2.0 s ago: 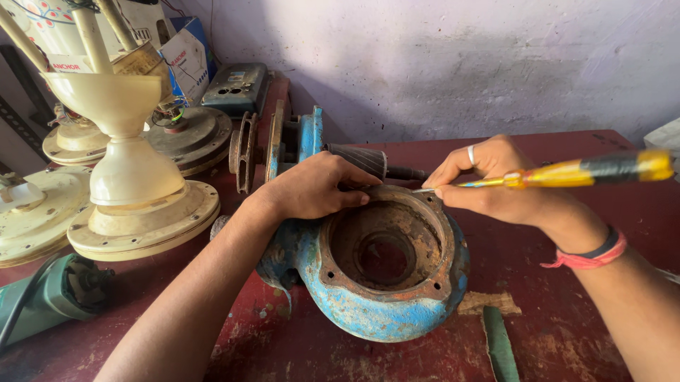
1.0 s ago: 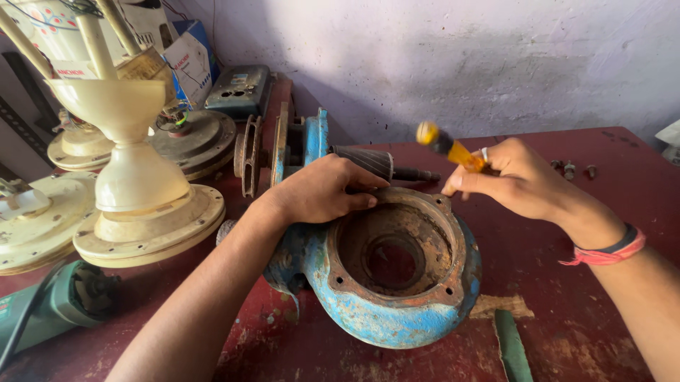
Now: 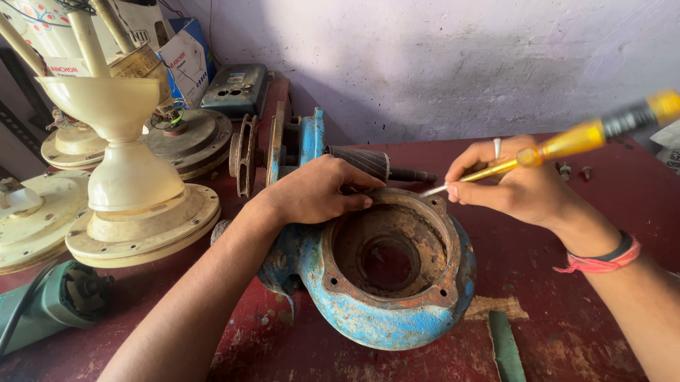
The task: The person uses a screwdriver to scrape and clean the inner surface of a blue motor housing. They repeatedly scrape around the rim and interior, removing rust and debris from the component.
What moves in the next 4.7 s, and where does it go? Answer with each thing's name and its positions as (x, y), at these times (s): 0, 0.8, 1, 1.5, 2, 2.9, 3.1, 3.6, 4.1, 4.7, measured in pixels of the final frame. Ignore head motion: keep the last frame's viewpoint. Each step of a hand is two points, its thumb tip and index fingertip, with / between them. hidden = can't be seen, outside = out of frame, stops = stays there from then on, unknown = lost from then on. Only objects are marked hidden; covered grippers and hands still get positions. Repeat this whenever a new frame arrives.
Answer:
yellow-handled screwdriver: (547, 152) (545, 185) (548, 180) (546, 180) (544, 184) (541, 185) (547, 181) (546, 179) (542, 177) (540, 172)
left hand: (370, 205)/(384, 184) (371, 205)/(383, 185) (370, 206)/(384, 185) (363, 201)/(386, 181) (365, 201)/(376, 188) (365, 200)/(379, 183) (369, 200)/(394, 160) (362, 205)/(384, 180) (362, 204)/(381, 185) (362, 205)/(379, 185)
right hand: (455, 194)/(453, 187) (445, 200)/(448, 196) (443, 198)/(452, 196) (440, 196)/(447, 196) (439, 196)/(447, 197) (439, 195)/(447, 195) stops

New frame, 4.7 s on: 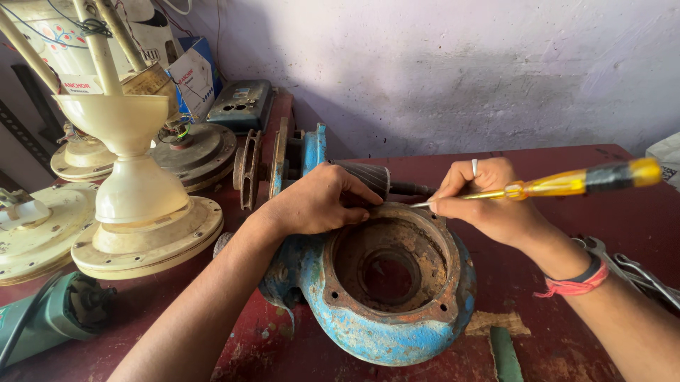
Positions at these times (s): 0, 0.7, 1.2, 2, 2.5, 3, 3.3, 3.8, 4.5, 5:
yellow-handled screwdriver: (535, 188) (536, 184) (531, 189) (523, 196) (523, 197) (527, 195) (529, 190) (541, 192) stops

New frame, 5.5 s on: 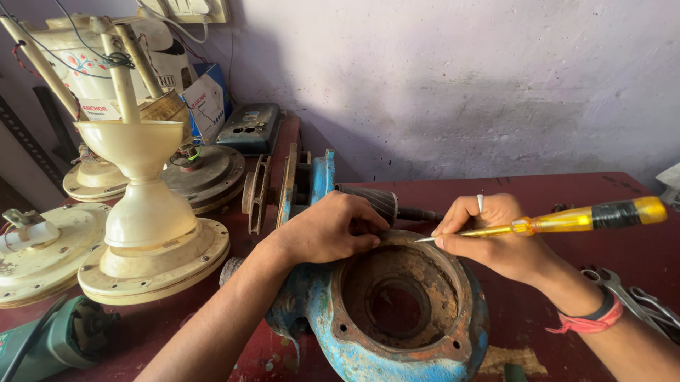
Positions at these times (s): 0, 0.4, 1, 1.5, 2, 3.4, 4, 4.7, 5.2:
yellow-handled screwdriver: (541, 224) (543, 235) (536, 224) (534, 238) (535, 229) (533, 212) (530, 213) (534, 210) (531, 215)
right hand: (442, 244)/(448, 245) (445, 239)/(452, 241) (437, 242)/(443, 242) (437, 238)/(442, 241) (435, 237)/(443, 238) (432, 234)/(441, 235) (427, 234)/(435, 234) (437, 226)/(445, 225) (430, 233)/(437, 233)

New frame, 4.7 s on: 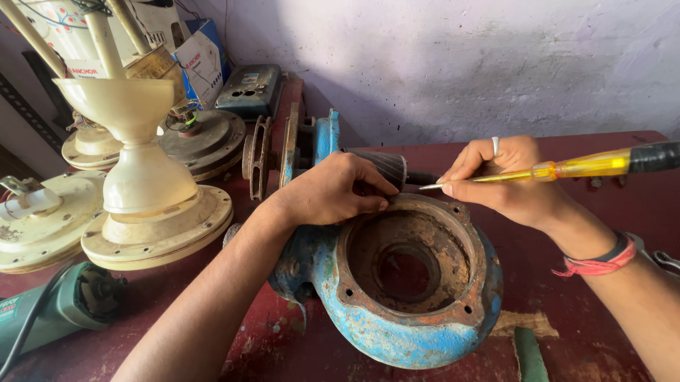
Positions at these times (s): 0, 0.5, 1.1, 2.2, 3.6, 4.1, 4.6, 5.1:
yellow-handled screwdriver: (561, 170) (557, 175) (547, 182) (555, 173) (546, 183) (553, 176) stops
right hand: (451, 190)/(459, 189) (443, 198)/(450, 197) (439, 197)/(447, 198) (446, 198)/(454, 198) (443, 197)/(449, 197) (443, 201)/(444, 199) (440, 198)/(446, 198) (449, 198)/(455, 197)

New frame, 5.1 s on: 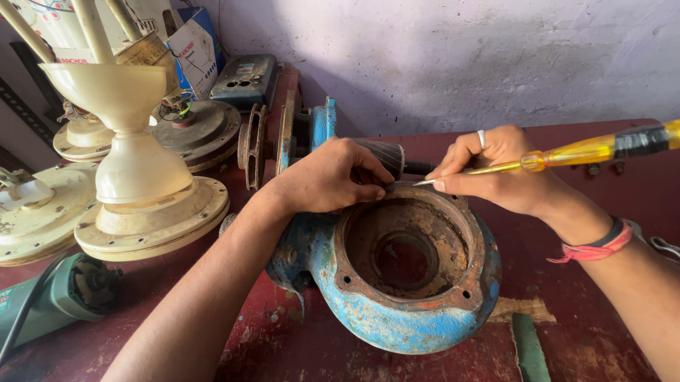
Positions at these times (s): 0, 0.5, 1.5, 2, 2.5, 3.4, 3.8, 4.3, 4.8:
yellow-handled screwdriver: (552, 158) (564, 147) (553, 153) (559, 147) (549, 149) (573, 135) (570, 144) (554, 156) (569, 142)
left hand: (381, 198)/(390, 181) (381, 196)/(390, 180) (381, 197)/(392, 179) (382, 197)/(391, 179) (381, 197)/(390, 180) (390, 179)/(389, 174) (348, 140)/(367, 122) (355, 154)/(375, 137) (377, 199)/(389, 180)
right hand: (446, 184)/(453, 183) (444, 183)/(455, 183) (440, 183)/(448, 182) (444, 184)/(455, 183) (447, 179)/(455, 180) (457, 160)/(460, 156) (464, 184)/(465, 180) (443, 186)/(447, 183) (444, 186)/(451, 185)

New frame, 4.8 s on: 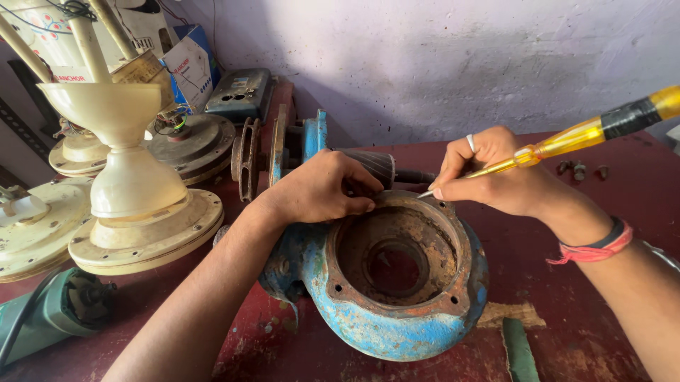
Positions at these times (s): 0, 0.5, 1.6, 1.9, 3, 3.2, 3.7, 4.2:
yellow-handled screwdriver: (546, 150) (524, 156) (412, 168) (406, 175) (429, 169) (438, 175) (542, 164) (477, 207)
rusty blue pump housing: (388, 276) (385, 275) (391, 269) (391, 269) (388, 271) (390, 273) (400, 282) (390, 281)
left hand: (367, 207)/(379, 188) (369, 203)/(378, 185) (282, 194)/(247, 146) (281, 176)/(238, 142) (298, 239)/(277, 201) (304, 227)/(298, 196) (327, 205)/(345, 180) (403, 227)/(405, 202)
right hand: (431, 193)/(438, 192) (427, 202)/(434, 201) (367, 178)/(359, 139) (359, 183)/(360, 141) (380, 205)/(369, 196) (388, 209)/(376, 197) (455, 143)/(432, 147) (413, 181)/(410, 177)

